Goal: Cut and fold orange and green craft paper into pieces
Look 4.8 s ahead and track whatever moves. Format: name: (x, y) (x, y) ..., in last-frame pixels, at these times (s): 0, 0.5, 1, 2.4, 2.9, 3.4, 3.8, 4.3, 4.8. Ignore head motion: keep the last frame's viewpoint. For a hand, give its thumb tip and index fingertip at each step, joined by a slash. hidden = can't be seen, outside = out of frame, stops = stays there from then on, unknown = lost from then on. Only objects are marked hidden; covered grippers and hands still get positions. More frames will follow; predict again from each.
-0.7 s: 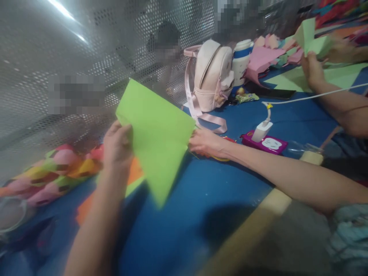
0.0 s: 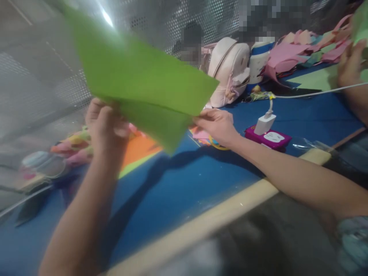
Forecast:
lime green paper sheet: (147, 88) (165, 165) (167, 162) (165, 155) stops
left hand: (124, 106)/(111, 107) (139, 175)/(142, 173) (148, 183)/(152, 179) (145, 166)/(142, 173) (145, 167)/(139, 173) (147, 169)/(144, 165) (146, 168)/(142, 166) stops
right hand: (190, 121)/(193, 125) (185, 152)/(182, 155) (187, 160)/(184, 160) (183, 155)/(192, 158) (183, 155)/(192, 157) stops

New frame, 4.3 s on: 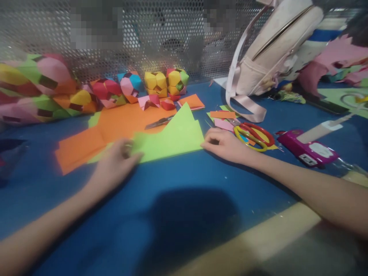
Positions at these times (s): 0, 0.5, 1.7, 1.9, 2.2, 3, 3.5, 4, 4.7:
left hand: (143, 153)/(133, 148) (142, 155)/(135, 151) (137, 155)/(143, 160) (144, 156)/(142, 162) (144, 157)/(143, 158) (150, 164)/(156, 163) (161, 172)/(160, 169) (138, 178)/(129, 182) (168, 170)/(174, 164)
right hand: (202, 144)/(210, 149) (203, 145)/(212, 150) (202, 146)/(211, 151) (202, 146)/(211, 151) (202, 146)/(211, 150) (199, 145)/(189, 143) (189, 154)/(175, 154) (221, 152)/(210, 153) (172, 179)/(164, 160)

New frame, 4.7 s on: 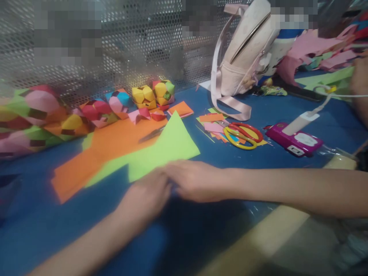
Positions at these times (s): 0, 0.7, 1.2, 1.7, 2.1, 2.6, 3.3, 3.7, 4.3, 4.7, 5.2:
lime green paper sheet: (164, 150) (164, 152) (163, 152) (161, 152) (167, 141) (165, 152) (166, 153) (168, 153) (170, 154) (171, 154) (163, 149)
red and black utility knife: (153, 135) (153, 135) (149, 136) (135, 125) (158, 157) (192, 118) (194, 129) (193, 132) (190, 129) (182, 123) (183, 120)
left hand: (165, 184)/(172, 176) (156, 186)/(144, 190) (147, 143)/(146, 142) (127, 131)/(129, 125) (148, 161)/(158, 158) (153, 142)/(147, 138) (158, 151)/(154, 142) (161, 151)/(155, 142) (163, 151)/(157, 141) (161, 150)/(158, 143) (148, 144)/(147, 135)
right hand: (171, 191)/(162, 172) (191, 196)/(193, 159) (189, 159)/(195, 159) (195, 158)/(193, 159) (183, 150)/(171, 134) (200, 128)/(198, 126) (190, 134)/(188, 133) (187, 134)/(186, 132) (182, 134)/(181, 134) (185, 135)/(183, 129) (182, 131)/(183, 128)

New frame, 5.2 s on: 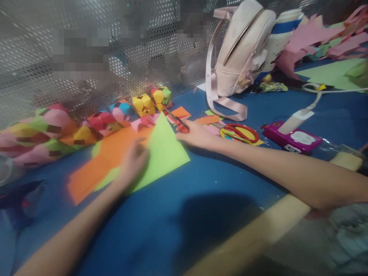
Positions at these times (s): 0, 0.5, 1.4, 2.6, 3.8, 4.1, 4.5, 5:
red and black utility knife: (179, 124) (193, 142) (205, 150) (208, 154) (203, 150) (205, 151) stops
left hand: (148, 150)/(146, 141) (148, 150)/(148, 154) (148, 154)/(148, 157) (164, 167)/(174, 161) (162, 161)/(162, 148) (160, 161)/(161, 149) (158, 160)/(158, 150) (159, 161)/(166, 156)
right hand: (178, 136)/(179, 133) (200, 145)/(195, 141) (208, 150)/(200, 149) (216, 156)/(205, 154) (212, 149)/(204, 147) (215, 149)/(205, 148) (212, 149)/(203, 148) (214, 152)/(205, 152)

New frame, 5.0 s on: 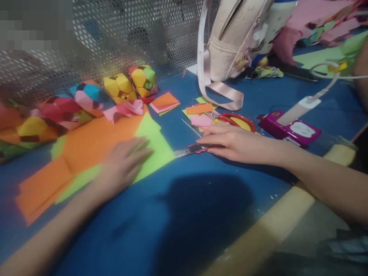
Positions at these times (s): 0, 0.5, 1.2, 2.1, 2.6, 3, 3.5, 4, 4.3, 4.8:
red and black utility knife: (197, 149) (198, 150) (200, 153) (197, 157) (198, 159) (199, 162) (197, 165) (197, 167) (196, 169) (192, 170)
left hand: (140, 161)/(150, 153) (144, 165)/(153, 158) (145, 164)/(153, 158) (144, 164)/(153, 157) (145, 164)/(153, 156) (144, 164)/(153, 157) (144, 164)/(153, 157) (145, 165)/(154, 157) (148, 167)/(154, 157) (148, 168)/(155, 156)
right hand: (207, 147)/(196, 147) (207, 150)/(196, 151) (207, 153)/(196, 155) (204, 159)/(195, 159) (208, 164)/(196, 165) (208, 168)/(197, 168) (211, 172)/(200, 173) (210, 176)/(201, 178) (209, 177)/(200, 181) (206, 178)/(195, 179)

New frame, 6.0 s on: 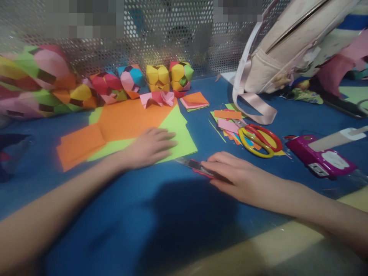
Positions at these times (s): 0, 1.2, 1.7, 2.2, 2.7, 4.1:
red and black utility knife: (200, 168) (188, 172) (185, 173) (184, 172) (179, 173) (163, 178)
left hand: (171, 153)/(177, 145) (172, 151)/(179, 145) (169, 150)/(174, 148) (164, 154)/(173, 145) stops
right hand: (212, 180)/(198, 173) (198, 183)/(186, 173) (195, 182)/(186, 177) (195, 182)/(187, 177) (188, 182)/(179, 179) (170, 188)/(166, 185)

